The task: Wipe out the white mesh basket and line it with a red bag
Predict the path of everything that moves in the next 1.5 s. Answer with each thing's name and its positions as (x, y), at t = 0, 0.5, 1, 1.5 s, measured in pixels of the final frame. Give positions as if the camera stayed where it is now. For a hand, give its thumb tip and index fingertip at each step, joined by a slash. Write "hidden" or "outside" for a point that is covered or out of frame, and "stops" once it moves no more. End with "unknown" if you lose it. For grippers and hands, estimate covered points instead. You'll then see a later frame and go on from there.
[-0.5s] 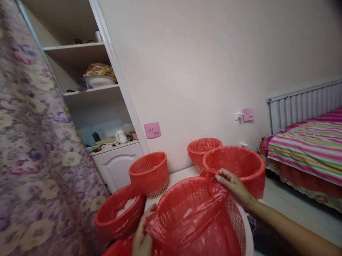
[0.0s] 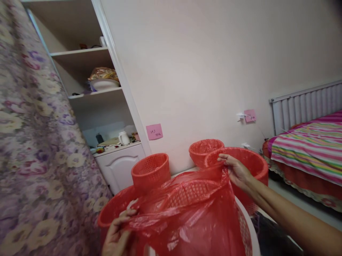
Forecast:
red plastic bag with white tissue: (190, 217) (189, 220) (195, 219) (201, 225)
left hand: (133, 219)/(128, 220) (144, 235)/(141, 209) (155, 217)/(150, 218) (169, 227)/(173, 224)
right hand: (223, 162)/(222, 156) (228, 190)/(219, 177) (219, 179)/(220, 180) (213, 175)/(217, 177)

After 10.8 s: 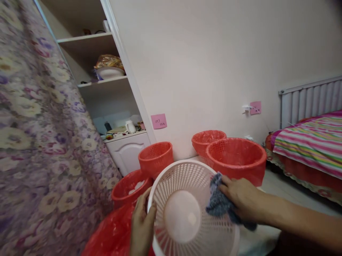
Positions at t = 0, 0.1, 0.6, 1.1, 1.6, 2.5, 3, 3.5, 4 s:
white mesh basket: (190, 210) (189, 208) (206, 210) (208, 214) (208, 211) (203, 210) (195, 207) (177, 200) (178, 196)
dark gray cloth: (223, 201) (228, 237) (172, 216) (178, 211) (199, 226) (180, 207) (215, 239) (259, 217) (251, 221)
left hand: (155, 200)/(153, 187) (158, 199)/(155, 185) (159, 201)/(160, 188) (166, 200)/(165, 186) (166, 210)/(168, 192) (160, 198)/(159, 184) (160, 194)/(158, 182) (149, 187)/(147, 180) (151, 188)/(154, 180)
right hand: (236, 206)/(223, 198) (246, 242)/(228, 229) (178, 224)/(168, 194) (186, 210)/(174, 206) (183, 230)/(186, 224) (185, 210)/(179, 206) (222, 249)/(211, 235) (274, 217)/(253, 201) (269, 238)/(250, 209)

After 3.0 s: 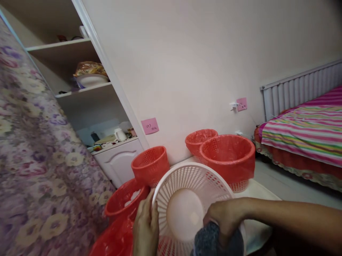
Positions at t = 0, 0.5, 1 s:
white mesh basket: (193, 210) (176, 206) (176, 201)
dark gray cloth: (215, 240) (254, 210) (249, 215)
left hand: (156, 202)/(154, 190) (144, 197)/(143, 190) (147, 197)/(150, 188)
right hand: (223, 248)/(211, 236) (267, 208)/(247, 195) (266, 228)/(247, 202)

